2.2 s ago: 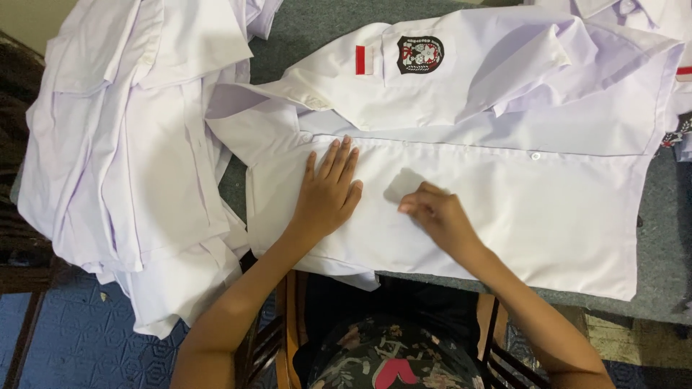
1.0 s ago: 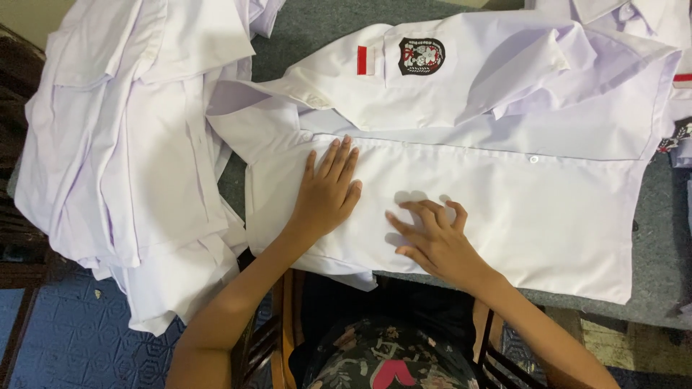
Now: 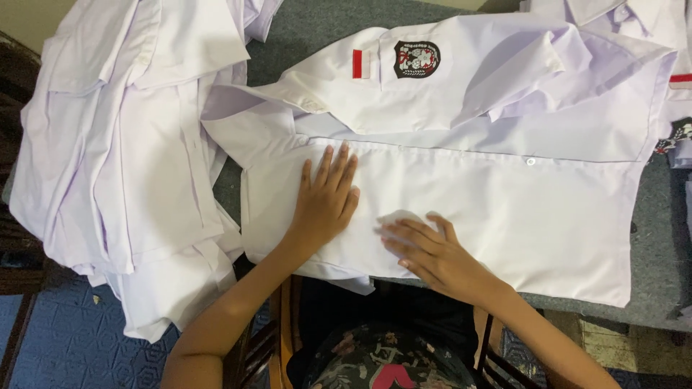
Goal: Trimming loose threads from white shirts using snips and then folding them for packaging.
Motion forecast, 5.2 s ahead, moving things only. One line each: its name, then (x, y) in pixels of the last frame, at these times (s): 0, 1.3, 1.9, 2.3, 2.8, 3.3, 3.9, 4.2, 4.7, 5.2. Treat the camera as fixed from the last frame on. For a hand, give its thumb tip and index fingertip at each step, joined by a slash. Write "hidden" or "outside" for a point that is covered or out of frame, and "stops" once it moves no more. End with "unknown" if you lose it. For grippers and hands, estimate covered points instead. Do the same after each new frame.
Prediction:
white uniform shirt with badge and flag patch: (450, 162) (450, 162) (448, 160) (447, 158) (435, 157) (457, 156) (433, 156) stops
black and pink thread snips: hidden hidden hidden (644, 219) (613, 205) outside (599, 185) (576, 168) (583, 193) (573, 196)
left hand: (356, 192)/(357, 159) (483, 276)/(511, 259) (588, 257)/(583, 250) (595, 224)/(590, 203) (570, 212)/(573, 203) (625, 234)/(619, 230) (535, 159)/(544, 154) (519, 160)/(525, 160) (530, 169)/(535, 171) (537, 189)/(539, 183)
right hand: (402, 268)/(385, 249) (646, 270)/(669, 262) (600, 258)/(621, 267) (570, 261)/(570, 253) (607, 211)/(628, 203) outside (575, 187)/(583, 177) (561, 171)/(562, 157) (568, 187)/(560, 184) (560, 192)/(555, 185)

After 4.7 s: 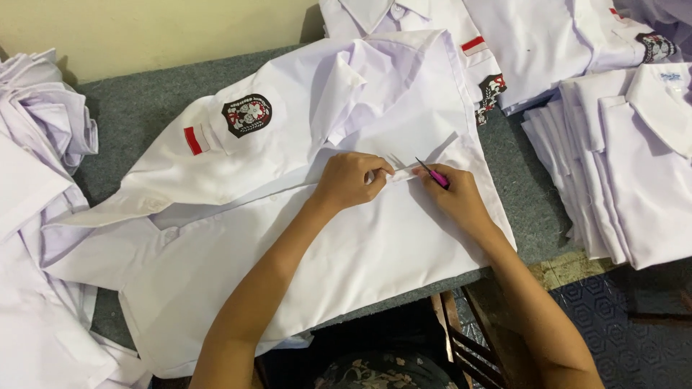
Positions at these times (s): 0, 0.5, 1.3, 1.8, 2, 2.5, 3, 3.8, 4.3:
black and pink thread snips: (435, 175) (430, 179) (431, 179) (423, 184) (416, 178) (413, 187) stops
left hand: (381, 173)/(387, 173) (395, 189)/(395, 183) (397, 190)/(398, 184) (390, 167)/(386, 169) (390, 166)/(385, 168) (385, 170)/(385, 175) stops
right hand: (422, 174)/(417, 173) (420, 180)/(416, 174) (421, 177)/(416, 173) (413, 186)/(416, 173) (411, 185)/(419, 179) (401, 193)/(415, 185) (396, 195)/(408, 188) stops

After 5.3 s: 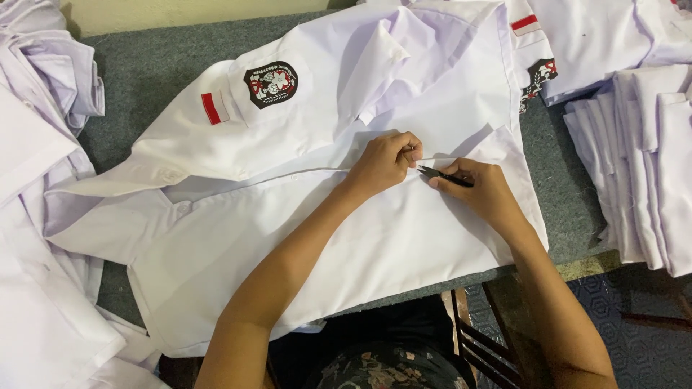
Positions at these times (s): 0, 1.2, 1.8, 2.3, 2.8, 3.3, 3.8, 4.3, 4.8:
black and pink thread snips: (446, 176) (473, 161) (526, 145) (584, 133) (546, 133) (536, 133) (563, 128) (556, 153) (549, 176)
left hand: (422, 151)/(415, 158) (440, 160)/(439, 166) (436, 159)/(434, 153) (433, 155)/(430, 153) (435, 157)/(430, 149) (434, 155)/(427, 145) (430, 150)/(421, 147) (428, 170)/(434, 152) (432, 174)/(435, 151)
right hand: (429, 183)/(442, 178) (437, 179)/(441, 168) (488, 149)/(492, 157) (543, 139)/(555, 141) (505, 138)/(521, 131) (498, 132)/(514, 127) (539, 118)/(532, 127) (531, 163)/(554, 169) (449, 107)/(454, 99)

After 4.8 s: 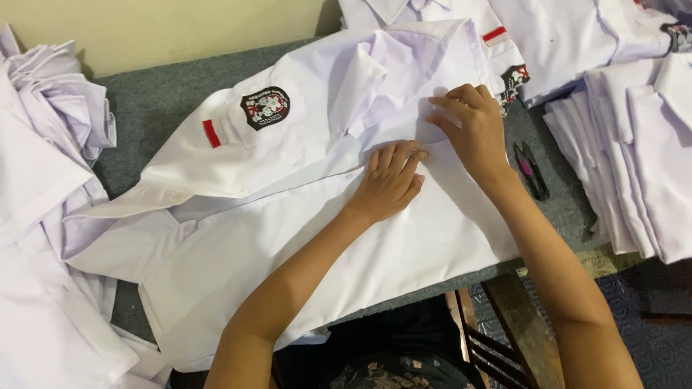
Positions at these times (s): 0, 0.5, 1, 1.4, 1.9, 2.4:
left hand: (419, 177)/(421, 156) (407, 162)/(413, 128) (402, 162)/(411, 126) (393, 214)/(402, 179) (321, 265)/(321, 230) (209, 299)/(194, 266)
right hand: (430, 114)/(433, 107) (440, 97)/(446, 99) (511, 97)/(508, 92) (427, 223)/(416, 192) (476, 216)/(475, 185) (392, 243)/(375, 213)

